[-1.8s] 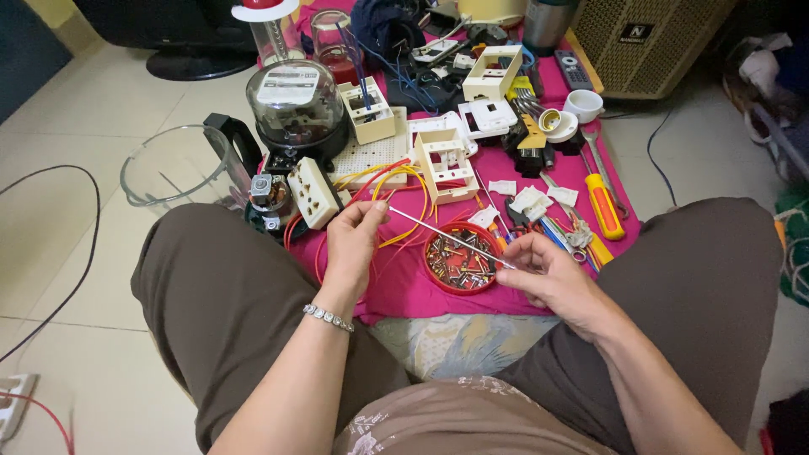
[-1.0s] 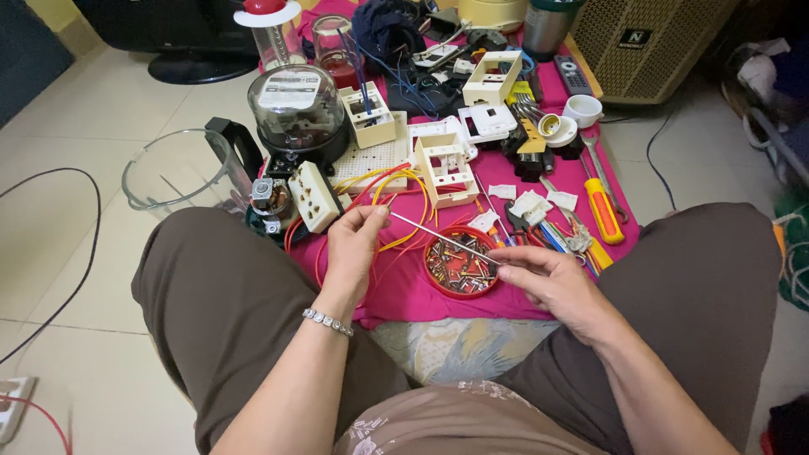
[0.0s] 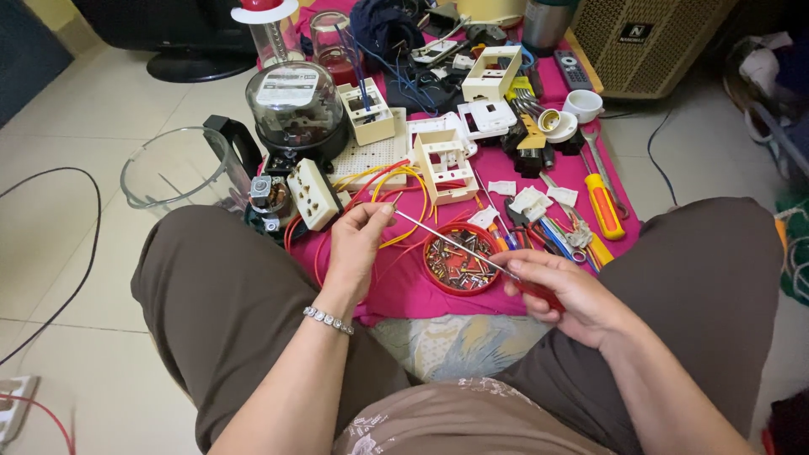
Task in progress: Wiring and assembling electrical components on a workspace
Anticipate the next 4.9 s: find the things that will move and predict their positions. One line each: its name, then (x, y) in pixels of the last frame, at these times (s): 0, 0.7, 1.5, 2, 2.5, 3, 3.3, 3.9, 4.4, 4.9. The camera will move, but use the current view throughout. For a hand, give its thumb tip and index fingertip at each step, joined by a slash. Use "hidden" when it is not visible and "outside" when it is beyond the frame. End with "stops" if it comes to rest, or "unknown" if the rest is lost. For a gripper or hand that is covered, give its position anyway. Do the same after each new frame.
right hand: (514, 264)/(497, 256) (506, 267)/(493, 255) (508, 268)/(494, 253) (510, 274)/(497, 257) (512, 269)/(493, 260) (503, 257)/(487, 257) (499, 270)/(484, 263) (503, 265)/(479, 269) (492, 267)/(477, 264) (493, 271)/(481, 261)

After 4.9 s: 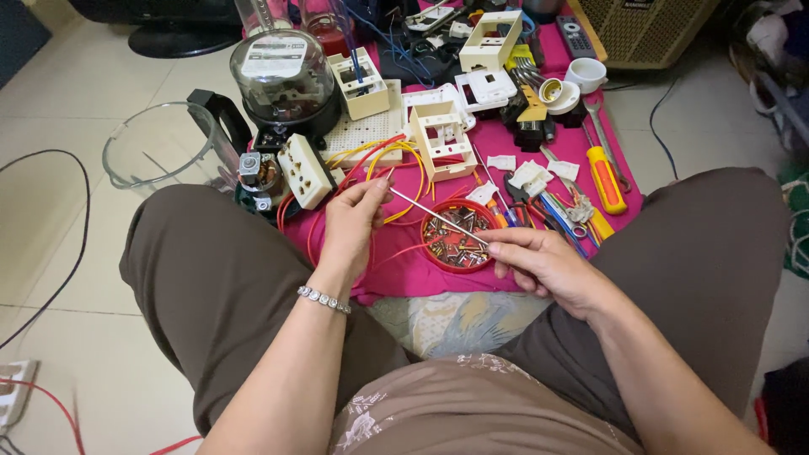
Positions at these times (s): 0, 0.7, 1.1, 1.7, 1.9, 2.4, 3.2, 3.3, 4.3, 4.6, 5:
long screwdriver with red handle: (471, 235) (475, 244) (474, 243) (506, 211) (527, 192) (519, 208) hidden hidden (503, 188) stops
small brass wire connector: (388, 178) (391, 179) (393, 179) (373, 165) (369, 161) (371, 159) hidden hidden hidden hidden hidden
left hand: (385, 181)/(390, 181) (388, 182)/(391, 183) (390, 183)/(392, 181) (375, 171)/(381, 170) (365, 168)/(373, 166) (364, 167)/(375, 167) (383, 178)/(381, 167) (389, 181)/(384, 165) (445, 244)/(448, 234) (446, 239)/(443, 233) (440, 234)/(438, 229)
right hand: (494, 247)/(481, 237) (499, 253)/(481, 243) (503, 248)/(482, 247) (522, 213)/(510, 202) (540, 209)/(538, 198) (522, 234)/(530, 210) (457, 230)/(454, 224) (461, 230)/(457, 226) stops

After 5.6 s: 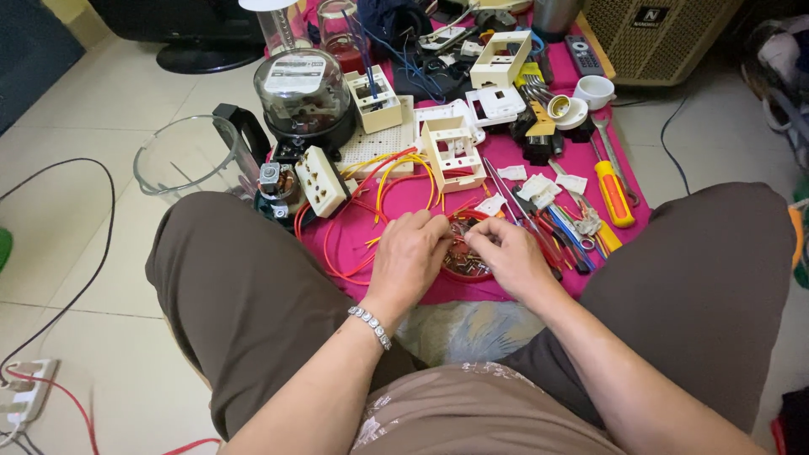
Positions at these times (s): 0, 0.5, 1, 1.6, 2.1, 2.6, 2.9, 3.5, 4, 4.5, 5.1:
long screwdriver with red handle: (520, 206) (520, 206) (520, 206) (520, 206) (520, 206) (520, 206) (520, 206) (508, 193) (532, 213) (462, 249) (466, 247)
small brass wire connector: hidden hidden hidden hidden hidden hidden hidden (434, 214) (402, 196) (371, 180) (384, 184)
left hand: (448, 242)/(444, 241) (448, 239)/(444, 239) (432, 230)/(425, 225) (436, 243)/(434, 237) (439, 247)/(439, 238) (439, 246)/(440, 239) (442, 228)/(447, 234) (426, 215)/(430, 205) (392, 196)/(394, 183) (360, 190)/(360, 178) (376, 193)/(379, 180)
right hand: (470, 242)/(467, 244) (471, 241)/(466, 242) (497, 223)/(495, 220) (495, 247)/(490, 240) (492, 249)/(494, 244) (484, 250)/(491, 246) (467, 230)/(469, 223) (503, 212)/(507, 198) (545, 229)/(545, 221) (480, 272)/(471, 252) (482, 264)/(474, 250)

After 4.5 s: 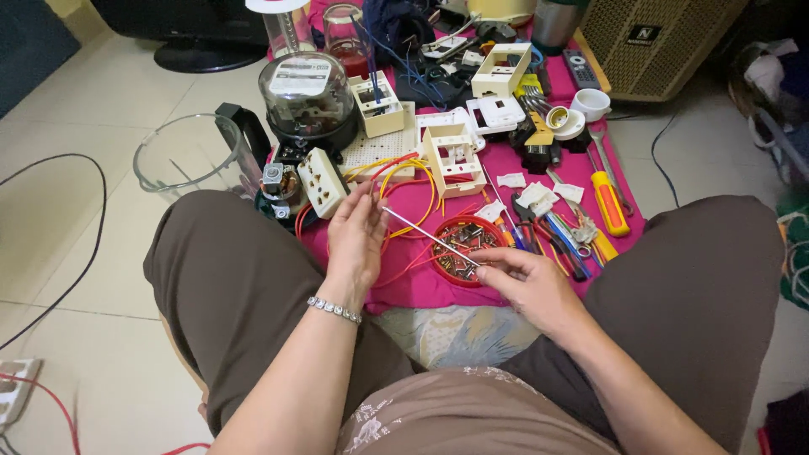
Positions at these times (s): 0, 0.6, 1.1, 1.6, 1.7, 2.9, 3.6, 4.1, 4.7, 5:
long screwdriver with red handle: (465, 257) (469, 255) (470, 256) (474, 249) (477, 249) (494, 251) (494, 254) stops
small brass wire connector: (377, 186) (389, 191) (391, 193) (390, 194) (392, 194) (410, 205) (418, 207) (421, 208) stops
left hand: (366, 195)/(366, 184) (381, 199)/(385, 186) (387, 199)/(386, 188) (386, 198)/(384, 194) (388, 198)/(387, 196) (411, 212)/(410, 209) (417, 216)/(415, 211) (418, 216)/(418, 213) stops
right hand: (482, 280)/(474, 260) (485, 272)/(476, 258) (483, 269)/(476, 256) (486, 274)/(485, 253) (490, 270)/(486, 250) (508, 272)/(502, 261) (505, 267)/(496, 264) (499, 266)/(490, 264) (492, 269)/(483, 258) (497, 267)/(484, 258)

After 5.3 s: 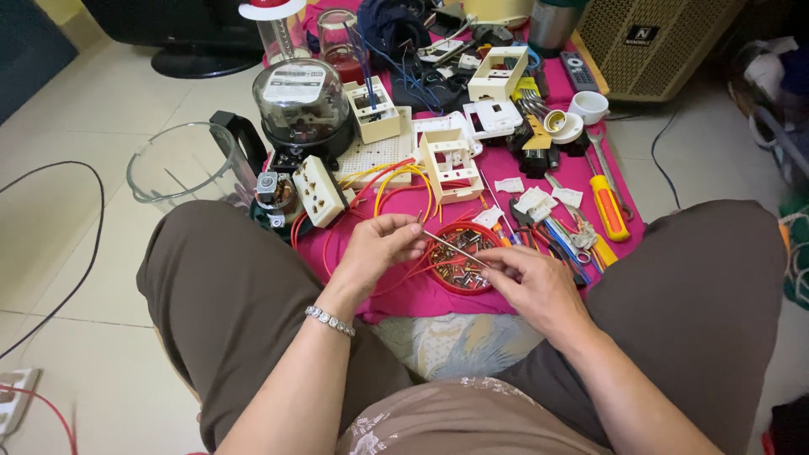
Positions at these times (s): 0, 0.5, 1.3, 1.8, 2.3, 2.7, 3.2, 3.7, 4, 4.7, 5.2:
long screwdriver with red handle: (488, 267) (490, 267) (514, 215) (510, 223) (507, 219) (521, 226) stops
small brass wire connector: (421, 219) (423, 223) (424, 223) (430, 226) (436, 228) (445, 234) (466, 260) (486, 244) (480, 249) (473, 247) (472, 246)
left hand: (416, 227)/(417, 223) (421, 232)/(422, 227) (423, 234)/(422, 222) (431, 238)/(428, 226) (435, 237)/(430, 227) (443, 244)/(439, 232) (465, 271)/(457, 257) (457, 267)/(458, 255) (458, 268)/(458, 261) (455, 259)/(453, 253) (457, 261)/(454, 253)
right hand: (488, 278)/(477, 261) (490, 275)/(482, 263) (520, 220)/(514, 203) (514, 227)/(511, 216) (517, 220)/(512, 212) (514, 234)/(511, 218) (473, 255)/(469, 244) (497, 244)/(493, 239) (491, 246)/(488, 240) (484, 245)/(481, 241) (482, 245)/(478, 242)

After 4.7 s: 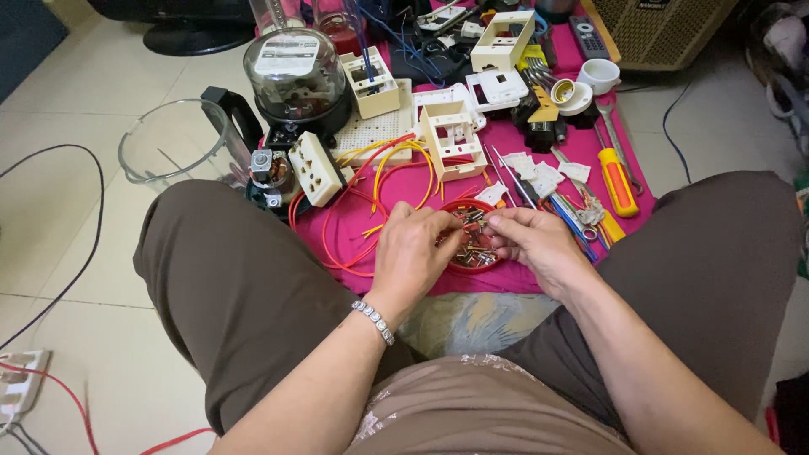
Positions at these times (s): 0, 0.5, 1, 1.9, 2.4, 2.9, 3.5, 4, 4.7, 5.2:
long screwdriver with red handle: (527, 198) (527, 198) (527, 198) (527, 198) (527, 198) (527, 198) (527, 198) (527, 198) (536, 209) (533, 181)
small brass wire connector: (479, 222) (478, 222) (474, 228) (468, 227) (467, 233) (463, 229) (459, 232) (458, 217) (408, 177) (409, 177)
left hand: (460, 235)/(459, 229) (463, 237)/(460, 229) (459, 238)/(459, 232) (458, 238)/(460, 230) (457, 237)/(461, 234) (458, 241)/(462, 232) (454, 242)/(460, 233) (447, 227)/(451, 221) (399, 189)/(404, 185) (399, 189)/(402, 184)
right hand: (491, 220)/(487, 217) (488, 220)/(484, 218) (487, 231)/(484, 220) (480, 230)/(477, 220) (478, 234)/(473, 226) (470, 237)/(466, 227) (470, 240)/(464, 230) (475, 229)/(472, 213) (544, 226)/(548, 221) (544, 212)/(546, 210)

